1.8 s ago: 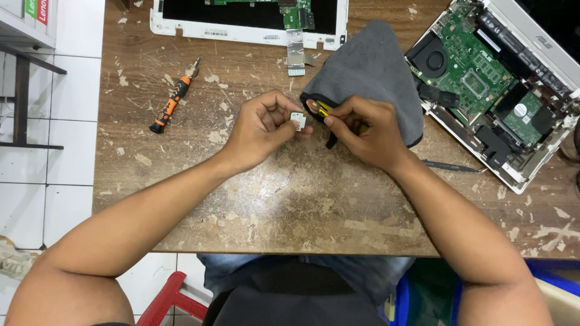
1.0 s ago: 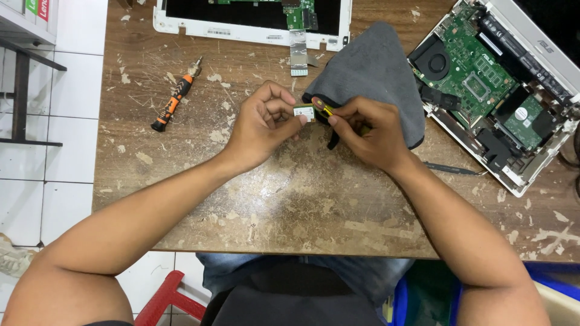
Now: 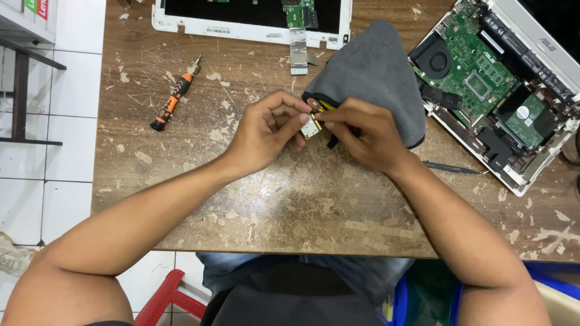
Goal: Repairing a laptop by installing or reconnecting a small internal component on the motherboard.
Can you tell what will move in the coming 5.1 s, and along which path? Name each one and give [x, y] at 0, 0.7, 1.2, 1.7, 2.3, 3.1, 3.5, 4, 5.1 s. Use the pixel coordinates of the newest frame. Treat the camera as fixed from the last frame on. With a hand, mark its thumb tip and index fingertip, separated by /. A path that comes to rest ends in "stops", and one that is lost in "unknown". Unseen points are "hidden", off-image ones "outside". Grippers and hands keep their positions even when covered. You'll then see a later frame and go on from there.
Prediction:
yellow toothbrush: [324, 118] [338, 122] [340, 124] [342, 127] [343, 130] [343, 131] [344, 133] stops
left hand: [304, 118]/[309, 110] [306, 126]/[311, 109] [310, 133]/[315, 115] [312, 133]/[319, 118] [311, 130]/[318, 116] [308, 127]/[316, 114] [323, 146]/[315, 121] [315, 131]/[314, 123] [317, 141]/[324, 113]
right hand: [327, 118]/[316, 115] [328, 119]/[318, 115] [327, 117]/[321, 118] [329, 121]/[323, 121] stops

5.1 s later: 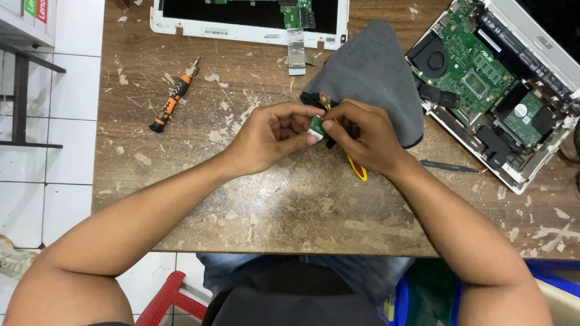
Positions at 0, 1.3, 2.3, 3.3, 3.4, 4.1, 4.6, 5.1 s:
small green Wi-Fi card with white label: [317, 127] [308, 109] [310, 122] [308, 121] [306, 119] [302, 116] [300, 114] [303, 118]
yellow toothbrush: [343, 136] [324, 123] [325, 118] [333, 106] [334, 110] [322, 120] [325, 108] [329, 106]
left hand: [316, 140]/[323, 113] [305, 124]/[308, 106] [306, 134]/[307, 121] [306, 133]/[308, 121] [304, 133]/[307, 120] [303, 125]/[306, 108] [297, 125]/[304, 104] [302, 127]/[311, 110]
right hand: [324, 119]/[323, 123] [331, 122]/[324, 123] [332, 118]/[323, 120] [340, 104]/[334, 104] [343, 107]/[332, 109] [329, 118]/[324, 124] [337, 109]/[331, 112] [337, 104]/[331, 106]

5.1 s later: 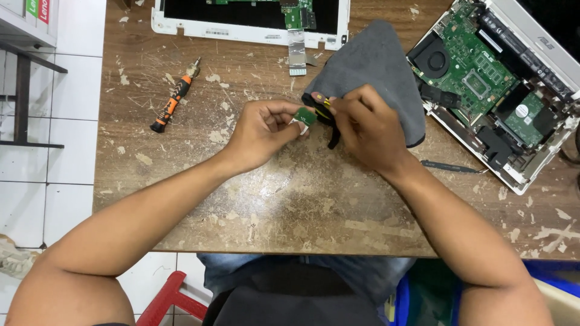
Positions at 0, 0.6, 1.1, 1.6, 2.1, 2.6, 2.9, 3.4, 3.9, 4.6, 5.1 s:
yellow toothbrush: [330, 106] [326, 118] [320, 124] [320, 121] [328, 110] [332, 107] [322, 126] [320, 122] [330, 108] [315, 127] [320, 118]
left hand: [303, 127]/[312, 110] [300, 122]/[308, 106] [299, 122]/[306, 106] [299, 121]/[307, 106] [298, 121]/[305, 106] [302, 128]/[309, 112] [305, 128]/[312, 113] [305, 133]/[313, 117] [306, 139]/[316, 124] [306, 132]/[318, 111] [308, 130]/[316, 103]
right hand: [338, 104]/[332, 106] [329, 119]/[325, 122] [328, 123]/[321, 125] [326, 120]/[321, 124] [333, 112]/[329, 113] [339, 106]/[336, 106] [326, 128]/[326, 130] [330, 122]/[331, 130] [336, 107]/[332, 112] [324, 126]/[320, 131] [327, 120]/[321, 123]

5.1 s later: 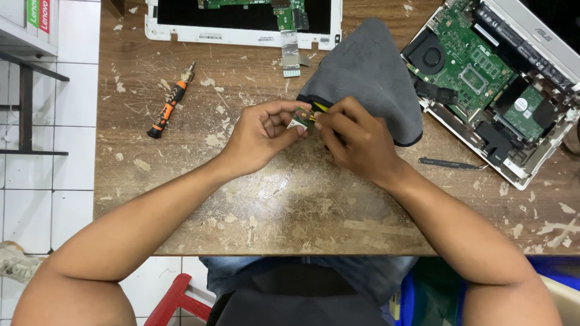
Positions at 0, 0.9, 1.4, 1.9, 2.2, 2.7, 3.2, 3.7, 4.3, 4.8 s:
yellow toothbrush: [314, 119] [312, 126] [308, 130] [309, 127] [311, 125] [317, 114] [318, 122] [314, 126] [309, 133] [322, 121]
left hand: [303, 131]/[310, 104] [303, 137]/[308, 109] [301, 138]/[307, 111] [300, 139]/[311, 118] [299, 137]/[307, 113] [302, 136]/[310, 119] [299, 125]/[307, 107] [297, 122]/[304, 110] [289, 111]/[296, 99] [297, 118]/[299, 96]
right hand: [322, 121]/[316, 123] [319, 126]/[319, 131] [318, 130]/[314, 134] [319, 128]/[318, 132] [319, 124]/[318, 131] [327, 115]/[322, 117] [321, 121]/[314, 121] [319, 124]/[312, 127] [312, 133]/[308, 134] [318, 120]/[313, 119]

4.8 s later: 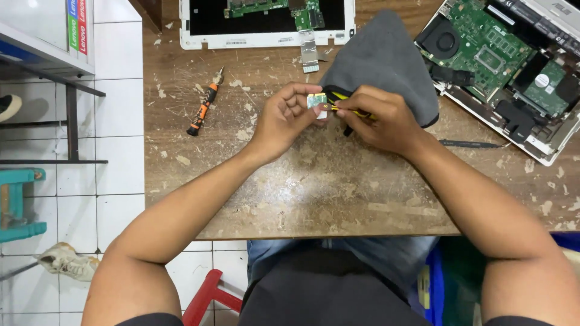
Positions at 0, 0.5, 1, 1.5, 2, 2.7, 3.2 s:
small green Wi-Fi card with white label: [317, 104] [318, 112] [319, 112] [325, 117] [329, 109] [329, 117] [330, 129]
left hand: [319, 108]/[320, 88] [319, 115]/[329, 92] [319, 117]/[335, 94] [327, 126]/[342, 98] [332, 117]/[337, 89] [329, 123]/[338, 96] [328, 129]/[330, 92]

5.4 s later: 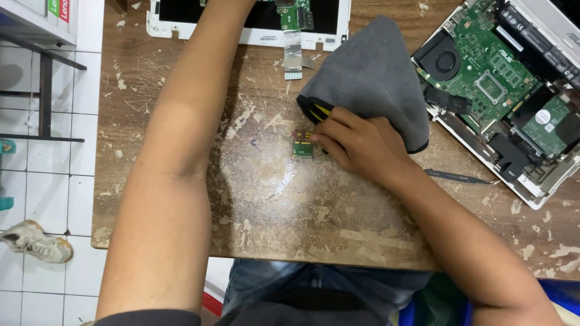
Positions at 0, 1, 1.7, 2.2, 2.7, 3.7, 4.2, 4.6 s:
small green Wi-Fi card with white label: [303, 149] [303, 149] [303, 149] [303, 149] [298, 146] [297, 116] [294, 112] [304, 136]
yellow toothbrush: [313, 136] [309, 138] [307, 138] [312, 139] [300, 146] [297, 142] [329, 164] [329, 164]
grey and yellow microfiber cloth: [372, 79] [372, 79] [372, 79] [372, 79] [372, 79] [372, 79] [355, 79] [352, 94]
left hand: [263, 5]/[260, 13] [261, 32]/[257, 46] unknown
right hand: [315, 133]/[319, 136] [315, 134]/[320, 135] [315, 134]/[318, 136] [316, 135]/[319, 131] [315, 144]/[326, 147] [310, 142]/[315, 143] [340, 81]/[363, 72] [359, 40]/[376, 31]

